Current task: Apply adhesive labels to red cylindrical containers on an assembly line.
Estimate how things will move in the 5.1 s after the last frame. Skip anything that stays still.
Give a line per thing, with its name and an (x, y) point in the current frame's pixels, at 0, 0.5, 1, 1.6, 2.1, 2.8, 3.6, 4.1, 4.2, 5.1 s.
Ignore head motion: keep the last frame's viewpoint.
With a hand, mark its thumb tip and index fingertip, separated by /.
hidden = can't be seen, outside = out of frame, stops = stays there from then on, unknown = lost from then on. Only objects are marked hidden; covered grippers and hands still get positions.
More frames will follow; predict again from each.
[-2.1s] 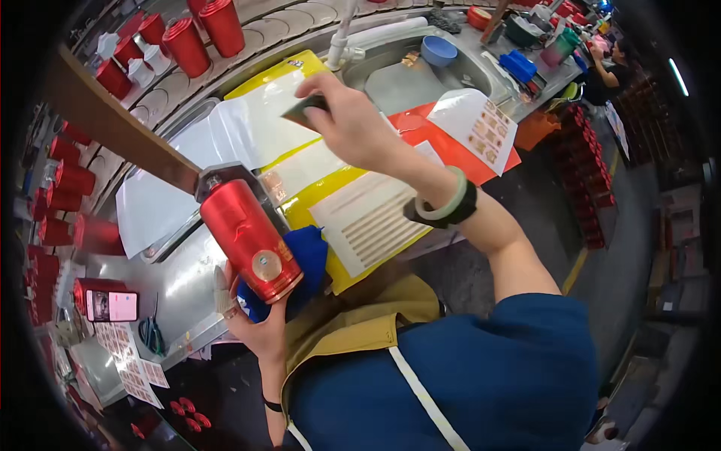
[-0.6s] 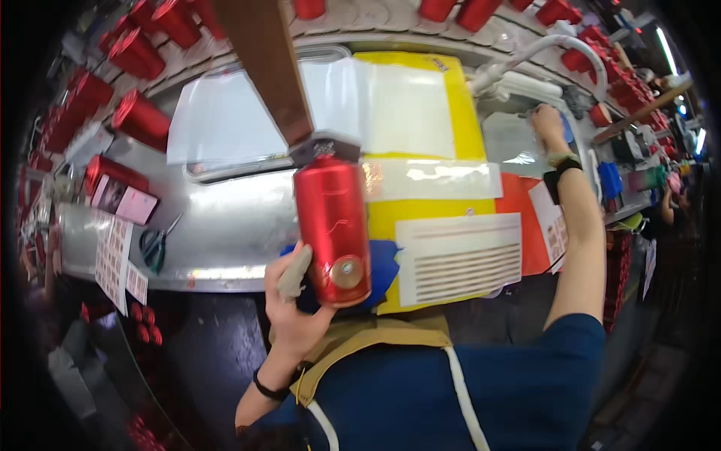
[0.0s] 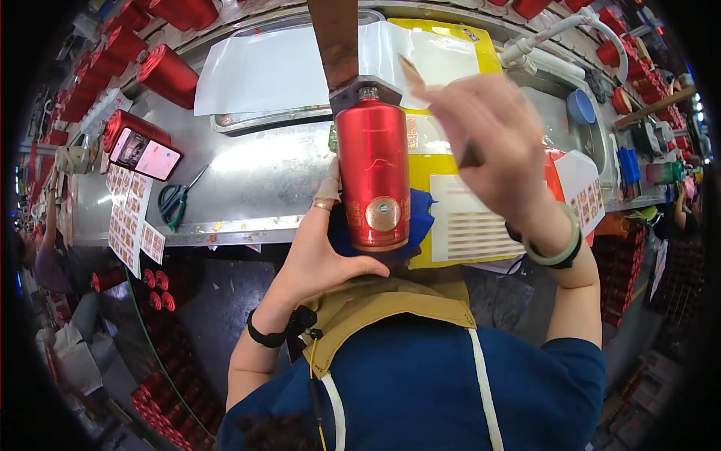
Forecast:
dark flat scraper: (470, 153) (446, 159) (415, 116) (416, 112) (429, 133) (431, 156) (432, 166) (429, 166) (428, 165) (434, 162)
gold Chinese character decal: (412, 77) (379, 148) (375, 153) stops
left hand: (385, 260)/(339, 160) (376, 168)/(356, 131) (386, 176)/(359, 144) (381, 179)/(358, 135) (356, 139)/(348, 115) (384, 181)/(347, 125) (370, 173)/(339, 124) (363, 167)/(338, 123) (365, 168)/(339, 124) (374, 178)/(349, 126)
right hand: (447, 122)/(424, 101) (397, 149)/(399, 130) (365, 122)/(387, 106) (367, 114)/(385, 110) (388, 123)/(392, 110) (393, 148)/(399, 119) (387, 173)/(403, 120) (379, 178)/(400, 116) (380, 177)/(399, 113) (396, 158)/(402, 118)

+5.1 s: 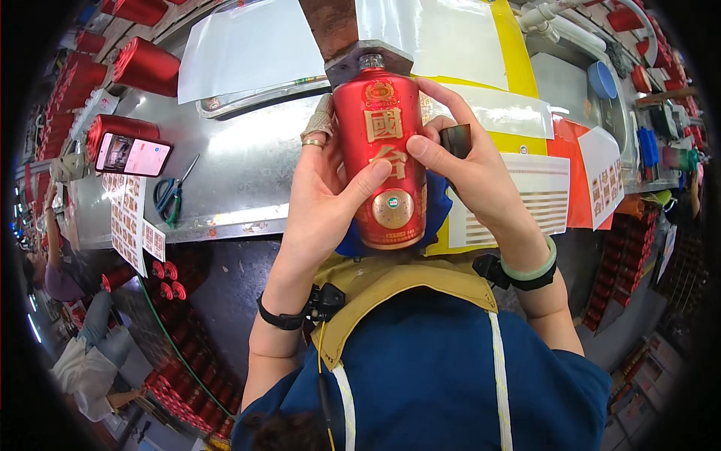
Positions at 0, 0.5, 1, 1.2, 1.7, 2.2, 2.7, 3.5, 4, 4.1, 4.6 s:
dark flat scraper: (455, 143) (455, 143) (451, 139) (454, 144) (425, 121) (383, 92) (384, 36) (437, 41) (472, 48) (439, 51) hidden
gold Chinese character decal: (384, 133) (382, 135) (383, 135) (384, 134) (384, 132) (385, 134) (383, 134) (384, 125) (384, 134) (383, 136) (383, 157)
left hand: (386, 164)/(353, 100) (386, 163)/(353, 101) (389, 162)/(354, 101) (390, 162)/(351, 100) (392, 160)/(355, 103) (391, 164)/(354, 101) (383, 158)/(352, 106) (269, 137)/(310, 109) (374, 131)/(379, 78) (359, 112)/(364, 73) (263, 138)/(341, 120)
right hand: (411, 139)/(416, 89) (411, 142)/(412, 98) (409, 135)/(408, 104) (411, 145)/(408, 101) (380, 113)/(396, 69) (418, 104)/(389, 75) (405, 59)/(379, 39) (381, 189)/(352, 181) (482, 48)/(477, 19) (458, 64)/(442, 41) (397, 146)/(379, 147)

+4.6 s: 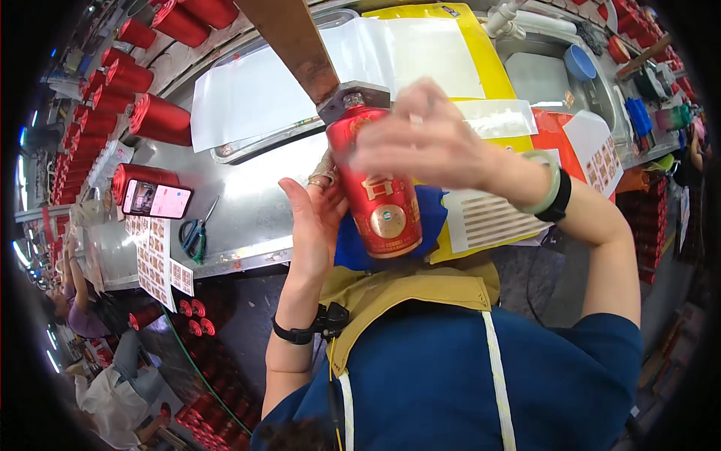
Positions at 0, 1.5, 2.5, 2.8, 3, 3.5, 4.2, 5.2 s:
dark flat scraper: hidden (456, 106) (401, 211) (386, 237) (392, 93) (395, 116) (399, 150) (403, 239)
gold Chinese character decal: (376, 180) (369, 159) (367, 146) (371, 158) (369, 161) (370, 158) (366, 159) (375, 151)
left hand: (273, 176)/(339, 153) (401, 247)/(392, 175) (251, 178)/(298, 143) (271, 185)/(341, 156) (274, 183)/(343, 159) (271, 190)/(338, 161) (411, 244)/(340, 183) (390, 231)/(360, 184)
right hand: (384, 169)/(368, 172) (457, 108)/(456, 81) (359, 198)/(344, 193) (408, 208)/(395, 217) (407, 111)/(392, 107) (367, 123)/(340, 118) (415, 175)/(400, 171) (427, 242)/(409, 247)

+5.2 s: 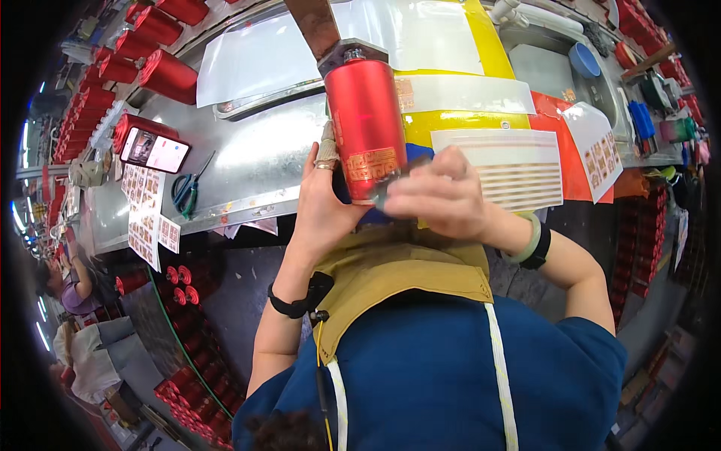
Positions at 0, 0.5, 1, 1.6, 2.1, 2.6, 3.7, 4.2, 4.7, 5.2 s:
dark flat scraper: (389, 189) (384, 158) (378, 165) (497, 137) (492, 62) (467, 27) (439, 11) (458, 30) (476, 50) hidden
blank white backing sheet: (347, 29) (347, 29) (347, 29) (347, 29) (351, 34) (321, 42) (362, 29) (365, 25) (415, 24) (662, 207)
left hand: (379, 189)/(351, 140) (376, 192)/(343, 142) (382, 195)/(332, 144) (385, 194)/(338, 138) (387, 197)/(340, 139) (390, 207)/(341, 139) (395, 217)/(341, 143) (396, 216)/(342, 143) (387, 220)/(341, 150) (392, 214)/(346, 150)
right hand: (414, 196)/(395, 196) (411, 182)/(390, 175) (408, 192)/(384, 186) (470, 133)/(480, 119) (475, 52)/(480, 59) (434, 17)/(442, 24) (404, 7)/(415, 9) outside (459, 29)/(459, 21) (647, 224)/(653, 222)

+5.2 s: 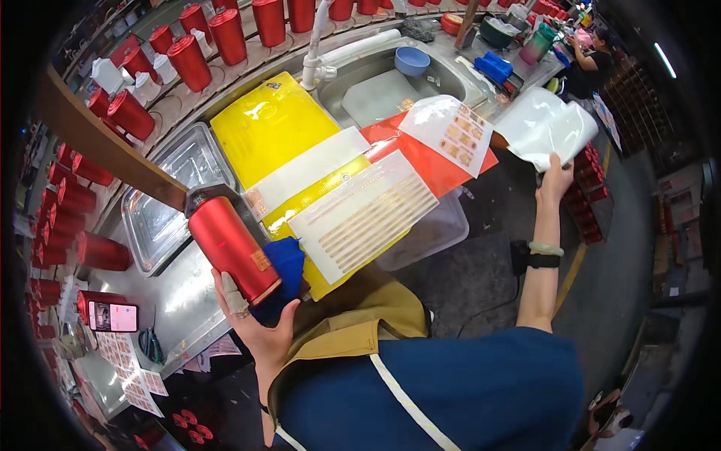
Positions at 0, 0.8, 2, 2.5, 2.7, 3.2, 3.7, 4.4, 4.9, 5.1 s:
red cylindrical bottle: (233, 249) (237, 257) (271, 260) (246, 262) (243, 260) (241, 255) (235, 251) stops
dark flat scraper: hidden hidden hidden (381, 84) (383, 90) (395, 68) (421, 40) outside (173, 71) (126, 124)
large white sheet of gold decals: (380, 97) (380, 97) (390, 116) (374, 110) (372, 107) (374, 91) (382, 77) (319, 45) (142, 155) (119, 197)
left hand: (292, 300)/(226, 272) (301, 302)/(229, 287) (305, 296)/(265, 299) (314, 294)/(246, 287) (309, 293)/(240, 286) (306, 291)/(236, 280) (266, 330)/(219, 280) (153, 301)/(141, 256) (105, 180)/(111, 165) (136, 192)/(122, 170)
right hand: (549, 152)/(554, 145) (380, 89)/(376, 81) (399, 100)/(396, 95) (391, 97)/(388, 97) (389, 95)/(384, 95) (397, 75)/(391, 69) (417, 49)/(410, 39) outside (159, 86)/(148, 90) (134, 126)/(123, 134)

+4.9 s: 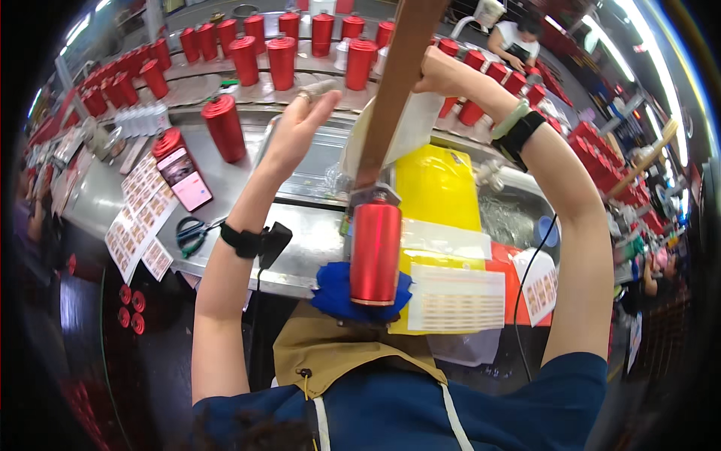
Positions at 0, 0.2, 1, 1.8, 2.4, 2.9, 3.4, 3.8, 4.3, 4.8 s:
dark flat scraper: (431, 89) (358, 76) (358, 90) (413, 153) (446, 195) hidden hidden hidden hidden hidden
large white sheet of gold decals: (400, 130) (347, 129) (341, 139) (344, 123) (352, 150) (361, 165) (381, 172) (369, 173) (375, 175) (375, 175)
left hand: (331, 98)/(330, 90) (335, 133)/(330, 104) (318, 153)/(309, 118) (351, 131)/(337, 126) (266, 140)/(266, 143) (265, 156)/(259, 145) (306, 200)/(274, 172) (333, 249)/(320, 221) (385, 275)/(353, 225) (379, 289)/(350, 223)
right hand: (411, 85)/(400, 77) (362, 85)/(348, 79) (355, 101)/(341, 92) (347, 138)/(367, 95) (444, 166)/(466, 157) (464, 184)/(471, 177) (460, 189)/(463, 186) (450, 174)/(474, 179) (462, 177)/(476, 181) (461, 175)/(472, 187)

